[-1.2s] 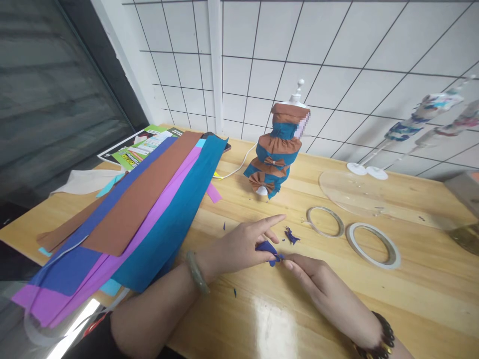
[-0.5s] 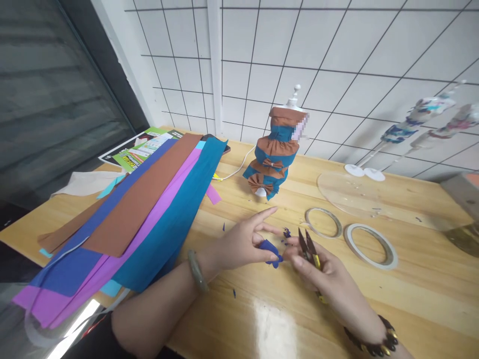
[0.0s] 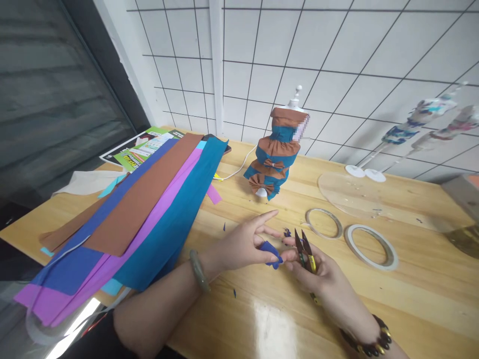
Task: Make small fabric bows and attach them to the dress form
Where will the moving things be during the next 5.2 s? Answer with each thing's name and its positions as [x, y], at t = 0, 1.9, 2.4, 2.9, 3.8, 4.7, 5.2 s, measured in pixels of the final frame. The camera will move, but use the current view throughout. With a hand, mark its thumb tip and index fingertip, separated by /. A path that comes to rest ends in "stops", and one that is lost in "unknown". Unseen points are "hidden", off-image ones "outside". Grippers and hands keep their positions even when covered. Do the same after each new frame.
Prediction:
small dark blue fabric piece: [271, 253] [266, 232] [265, 230] [267, 232] [277, 233] [269, 218] [273, 223]
black and yellow thread snips: [308, 259] hidden hidden [420, 302] [308, 247] [289, 259] [287, 260]
left hand: [280, 262]/[276, 212] [274, 236]/[263, 209] [273, 235]/[261, 208] [275, 238]/[265, 209] [282, 241]/[284, 245] [270, 224]/[268, 232] [275, 230]/[269, 239]

